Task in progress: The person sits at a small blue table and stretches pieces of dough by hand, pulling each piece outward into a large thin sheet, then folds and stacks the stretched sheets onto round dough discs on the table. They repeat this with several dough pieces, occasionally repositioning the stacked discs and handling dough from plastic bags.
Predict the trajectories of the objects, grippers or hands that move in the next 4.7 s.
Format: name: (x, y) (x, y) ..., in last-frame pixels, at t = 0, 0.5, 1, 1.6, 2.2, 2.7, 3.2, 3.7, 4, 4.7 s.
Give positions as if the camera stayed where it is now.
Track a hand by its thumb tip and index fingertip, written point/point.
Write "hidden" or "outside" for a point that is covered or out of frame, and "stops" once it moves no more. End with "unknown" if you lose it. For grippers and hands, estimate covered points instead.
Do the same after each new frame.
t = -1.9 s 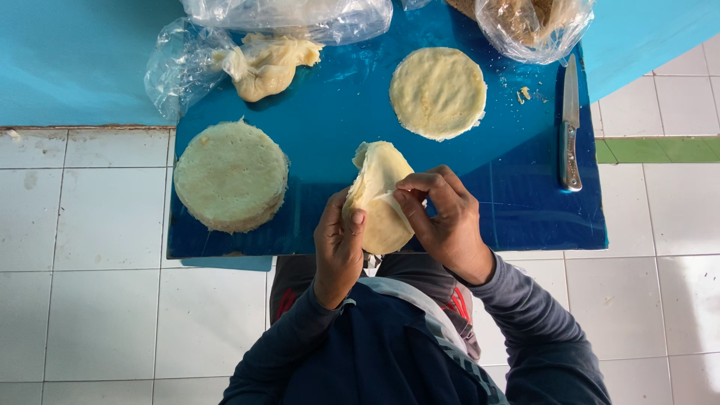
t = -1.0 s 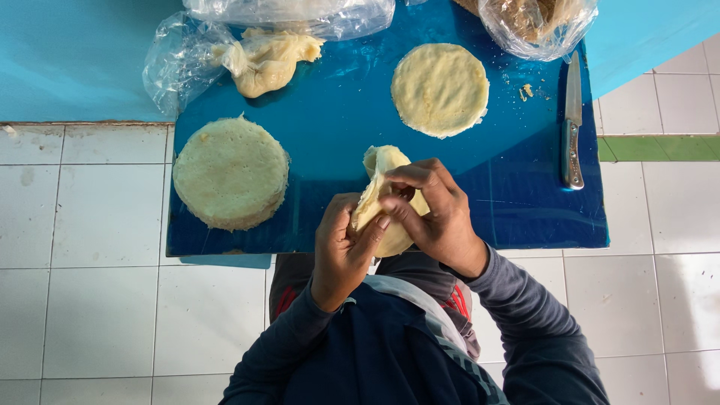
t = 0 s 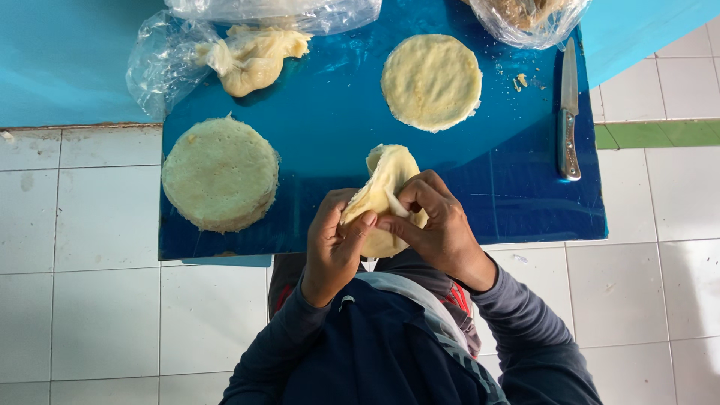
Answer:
small stack of round dough wrappers: (377, 199) (376, 197) (380, 200) (373, 207) (341, 205) (335, 191) (343, 188) (345, 185) (354, 178) (371, 187)
thin round dough sheet: (394, 198) (396, 203) (401, 200) (420, 195) (424, 192) (541, 120) (435, 70) (434, 73) (433, 83) (433, 83)
left hand: (371, 217)/(369, 196) (357, 219)/(359, 196) (363, 225)/(366, 202) (356, 223)/(351, 201) (310, 203)/(305, 181) (301, 197)/(292, 169) (308, 197)/(305, 172) (301, 193)/(310, 169) (309, 188)/(328, 161) (369, 228)/(352, 187)
right hand: (380, 223)/(402, 206) (401, 223)/(387, 218) (386, 199)/(410, 196) (438, 162)/(446, 160) (457, 160)/(452, 160) (600, 76)/(582, 79) (420, 100)/(413, 81) (405, 117)/(402, 89) (368, 200)/(366, 167) (378, 239)/(381, 220)

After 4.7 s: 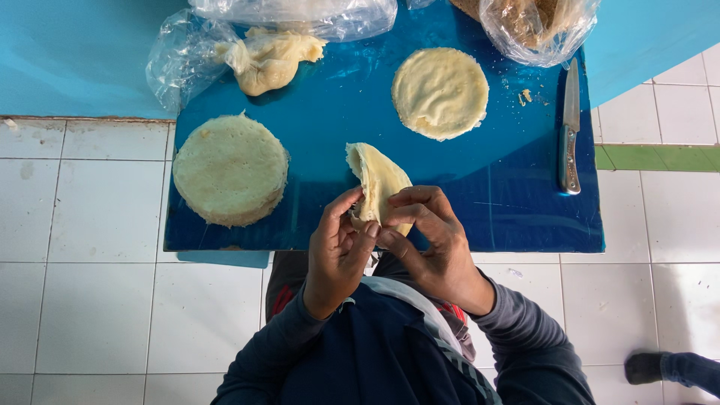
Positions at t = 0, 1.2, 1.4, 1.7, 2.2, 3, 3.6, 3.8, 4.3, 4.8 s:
small stack of round dough wrappers: (378, 189) (381, 197) (375, 201) (372, 212) (376, 215) (379, 218) (364, 222) (354, 217) (345, 213) (326, 205)
thin round dough sheet: (387, 191) (394, 199) (394, 214) (401, 221) (404, 217) (414, 217) (412, 221) (413, 220) (421, 217) (554, 91)
left hand: (374, 229)/(359, 189) (381, 237)/(364, 213) (370, 232)/(356, 213) (365, 232)/(350, 216) (372, 235)/(365, 219) (371, 239)/(363, 225) (351, 227)/(350, 213) (329, 222)/(331, 209) (308, 220)/(308, 205) (289, 210)/(289, 191)
right hand: (382, 239)/(386, 220) (381, 243)/(388, 224) (406, 210)/(402, 208) (416, 211)/(407, 201) (391, 237)/(403, 220) (405, 223)/(408, 208) (409, 223)/(407, 208) (430, 213)/(423, 193) (444, 206)/(440, 185) (568, 95)/(563, 76)

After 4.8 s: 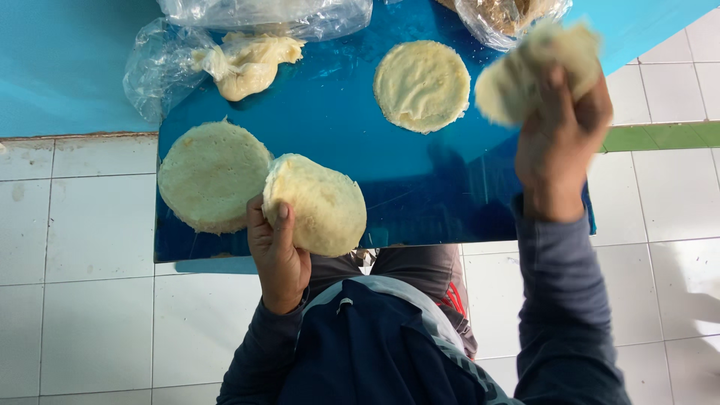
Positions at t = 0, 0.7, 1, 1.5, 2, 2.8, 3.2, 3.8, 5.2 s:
small stack of round dough wrappers: (316, 205) (323, 202) (338, 200) (353, 205) (353, 208) (355, 204) stops
thin round dough sheet: (534, 74) (422, 79) (420, 86) stops
thin round dough sheet: hidden hidden hidden (360, 205) (363, 206) (364, 204) (366, 202) (371, 207) (376, 210)
left hand: (279, 211)/(278, 192) (290, 210)/(289, 193) (287, 205)/(307, 184) (336, 223)/(334, 193) (344, 236)/(334, 201) (357, 242)/(341, 195) (369, 248)/(345, 194) (365, 243)/(348, 199) (352, 230)/(348, 213)
right hand: (548, 77)/(542, 58) (411, 110)/(402, 88) (394, 134)/(395, 98) (345, 265)/(359, 213) (365, 248)/(363, 233) (375, 232)/(373, 230) (374, 232)/(370, 230) (380, 243)/(385, 231) (394, 211)/(401, 200)

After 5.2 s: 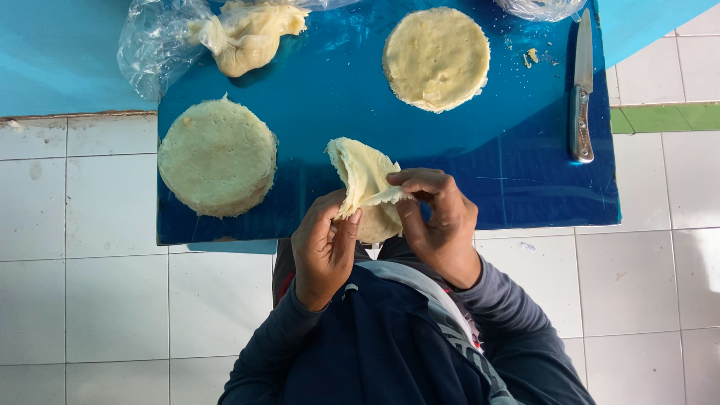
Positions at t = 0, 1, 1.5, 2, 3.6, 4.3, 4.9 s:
small stack of round dough wrappers: (363, 186) (366, 186) (369, 192) (362, 196) (322, 180) (335, 170) (369, 172)
thin round dough sheet: (384, 194) (383, 188) (392, 195) (384, 195) outside (438, 56) (438, 56)
left hand: (358, 215)/(354, 197) (359, 216)/(355, 190) (356, 216)/(353, 204) (360, 218)/(338, 190) (275, 182)/(277, 158) (272, 172)/(299, 144) (333, 183)/(342, 161)
right hand: (402, 195)/(410, 184) (378, 215)/(375, 202) (389, 182)/(412, 161) (387, 187)/(379, 181) (455, 20)/(451, 3) (389, 97)/(395, 67) (355, 218)/(368, 195)

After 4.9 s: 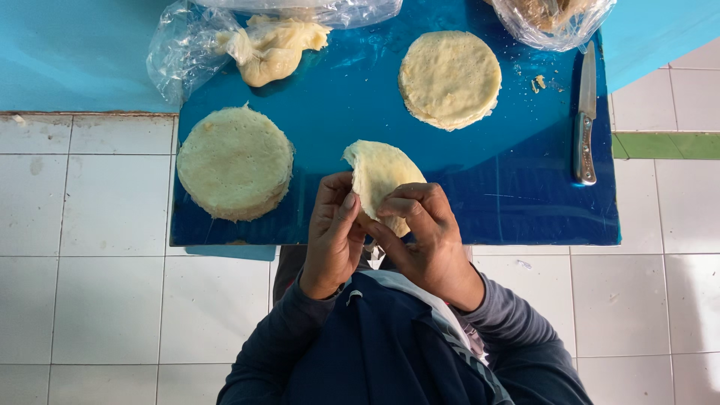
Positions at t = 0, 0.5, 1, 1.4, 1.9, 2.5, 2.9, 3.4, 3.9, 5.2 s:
small stack of round dough wrappers: (384, 186) (384, 195) (378, 199) (372, 181) (362, 172) (361, 173) (366, 174) (367, 185) (365, 193) (342, 188)
thin round dough sheet: (389, 186) (392, 194) (389, 197) (382, 179) (369, 172) (370, 179) (379, 184) (385, 180) (386, 193) (419, 182)
left hand: (349, 195)/(357, 174) (373, 221)/(372, 212) (380, 227)/(374, 214) (375, 225)/(363, 182) (353, 201)/(338, 155) (358, 203)/(338, 158) (368, 204)/(352, 176) (356, 201)/(346, 177) (364, 216)/(349, 199) (302, 193)/(302, 180)
right hand: (368, 229)/(383, 207) (384, 231)/(396, 212) (394, 233)/(396, 218) (380, 209)/(384, 196) (363, 220)/(368, 196) (383, 187)/(382, 179) (362, 214)/(378, 192) (396, 176)/(395, 173) (375, 197)/(383, 185) (471, 150)/(462, 150)

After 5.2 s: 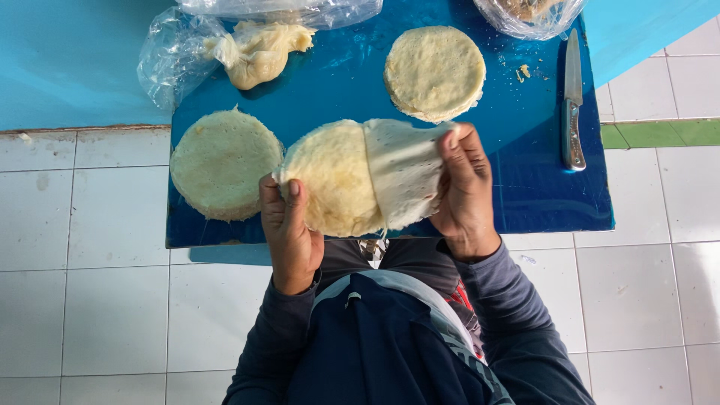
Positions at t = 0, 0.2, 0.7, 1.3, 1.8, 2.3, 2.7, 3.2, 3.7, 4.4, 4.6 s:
small stack of round dough wrappers: (331, 180) (325, 181) (328, 182) (337, 175) (353, 162) (361, 171) (367, 168) (363, 181) (363, 183) (368, 189) (371, 196)
thin round dough sheet: (406, 171) (437, 164) (451, 28) (434, 66) (434, 73) stops
left hand: (291, 186)/(291, 174) (280, 185)/(281, 171) (293, 184)/(293, 168) (288, 179)/(298, 156) (319, 186)/(337, 156) (347, 201)/(343, 161) (365, 212)/(355, 170) (356, 209)/(352, 185) (350, 209)/(344, 195) (344, 205)/(340, 184) (356, 214)/(351, 202)
right hand: (455, 135)/(446, 136) (498, 117)/(486, 114) (440, 59)/(434, 50) (414, 99)/(410, 84) (351, 215)/(356, 181) (373, 208)/(370, 195) (372, 210)/(371, 202) (387, 201)/(386, 202) (394, 203)/(383, 202) (371, 235)/(377, 214) (368, 237)/(384, 207)

